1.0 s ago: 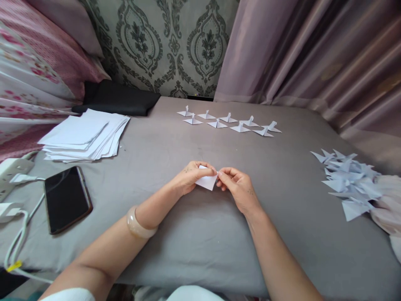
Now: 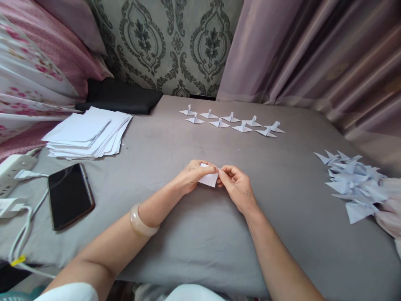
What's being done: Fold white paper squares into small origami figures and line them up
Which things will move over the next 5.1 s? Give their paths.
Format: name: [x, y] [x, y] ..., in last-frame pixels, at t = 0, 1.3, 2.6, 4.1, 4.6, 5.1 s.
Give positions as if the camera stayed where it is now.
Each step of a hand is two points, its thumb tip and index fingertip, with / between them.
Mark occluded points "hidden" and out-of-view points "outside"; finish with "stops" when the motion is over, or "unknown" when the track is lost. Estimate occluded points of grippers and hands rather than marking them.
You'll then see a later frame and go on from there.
white paper square being folded: [209, 176] [211, 176] [211, 172] [205, 158] [210, 157] [217, 173]
left hand: [219, 171]/[216, 170] [221, 171]/[219, 173] [220, 169]/[218, 169] [212, 154]/[210, 156] [214, 157]/[213, 157] [220, 166]/[219, 170]
right hand: [218, 170]/[219, 174] [219, 169]/[220, 174] [221, 169]/[222, 172] [224, 179]/[225, 182] [208, 214]/[208, 217] [225, 170]/[223, 172]

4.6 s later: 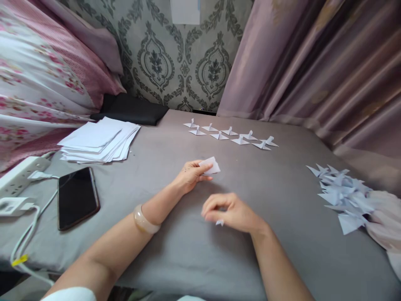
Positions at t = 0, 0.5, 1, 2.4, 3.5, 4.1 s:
white paper square being folded: [210, 166] [216, 181] [213, 181] stops
left hand: [213, 165]/[213, 166] [219, 173]/[218, 178] [212, 174]/[212, 172] [207, 183]/[206, 186] [205, 180]/[203, 183] [206, 181]/[204, 183]
right hand: [208, 216]/[208, 219] [223, 177]/[221, 180] [223, 186]/[215, 181] [221, 185]/[218, 185] [219, 181]/[220, 186] [219, 181]/[221, 186]

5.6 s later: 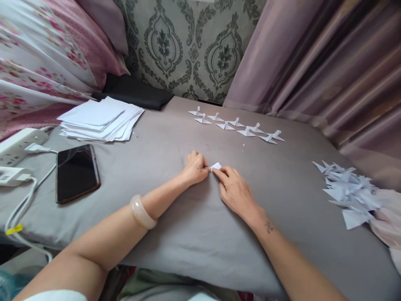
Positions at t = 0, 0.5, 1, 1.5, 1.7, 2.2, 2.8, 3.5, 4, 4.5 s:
white paper square being folded: [216, 167] [215, 169] [219, 168] [219, 169] [221, 170] [223, 164] stops
left hand: [208, 168]/[206, 167] [209, 169]/[209, 168] [207, 169]/[214, 169] [212, 172]/[213, 167] [214, 171]/[215, 171] [215, 168]/[220, 164] [218, 163]/[215, 159] [219, 162]/[216, 155] [220, 160]/[219, 158] [217, 160]/[213, 160]
right hand: [223, 181]/[212, 170] [221, 177]/[215, 167] [246, 142]/[244, 141] [278, 208]/[275, 204] [295, 264]/[286, 267] [223, 167]/[223, 163] [221, 169]/[219, 171] [226, 166]/[223, 170] [225, 167]/[225, 173] [233, 162]/[230, 168]

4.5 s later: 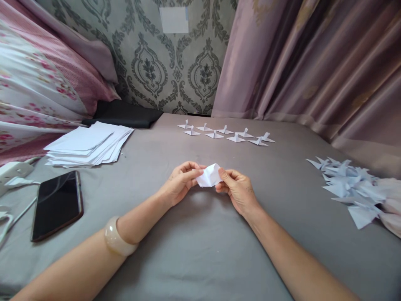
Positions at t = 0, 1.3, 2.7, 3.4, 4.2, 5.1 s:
left hand: [204, 170]/[200, 170] [206, 172]/[201, 169] [198, 169]/[194, 168] [192, 171]/[196, 171] [203, 186]/[207, 187] [210, 180]/[206, 184]
right hand: [220, 170]/[219, 176] [219, 174]/[215, 173] [219, 173]/[221, 166] [217, 179]/[210, 175] [215, 189]/[212, 189] [218, 184]/[218, 188]

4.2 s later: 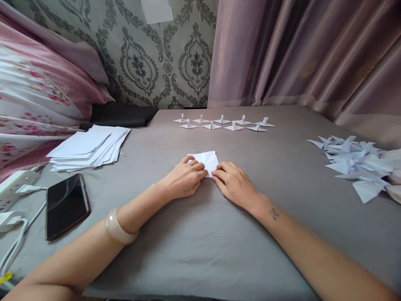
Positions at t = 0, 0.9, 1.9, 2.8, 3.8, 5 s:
left hand: [203, 176]/[207, 177] [209, 170]/[206, 174] [209, 168]/[206, 172] [209, 169]/[205, 170] [206, 172]/[206, 175] [208, 168]/[206, 171]
right hand: [215, 177]/[212, 178] [218, 173]/[218, 177] [219, 172]/[221, 176] [219, 171]/[213, 171] [221, 178]/[218, 178] [221, 173]/[223, 175]

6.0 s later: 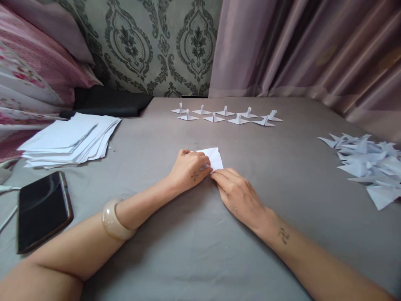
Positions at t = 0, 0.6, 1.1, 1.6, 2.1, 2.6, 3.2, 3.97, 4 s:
white paper square being folded: [211, 159] [211, 158] [209, 160] [207, 160] [216, 159] [227, 164] [229, 164] [222, 163] [222, 163]
left hand: [210, 168]/[208, 170] [208, 167]/[207, 169] [205, 164]/[200, 170] [203, 163]/[198, 169] [202, 169]/[208, 170] [204, 177]/[211, 176] [211, 176]/[211, 178] stops
right hand: [222, 182]/[210, 186] [221, 180]/[209, 180] [222, 182]/[208, 175] [222, 183]/[209, 179] [220, 174]/[213, 174] [224, 181]/[216, 182] [226, 177]/[224, 181] [229, 171]/[230, 177] [229, 171]/[230, 177]

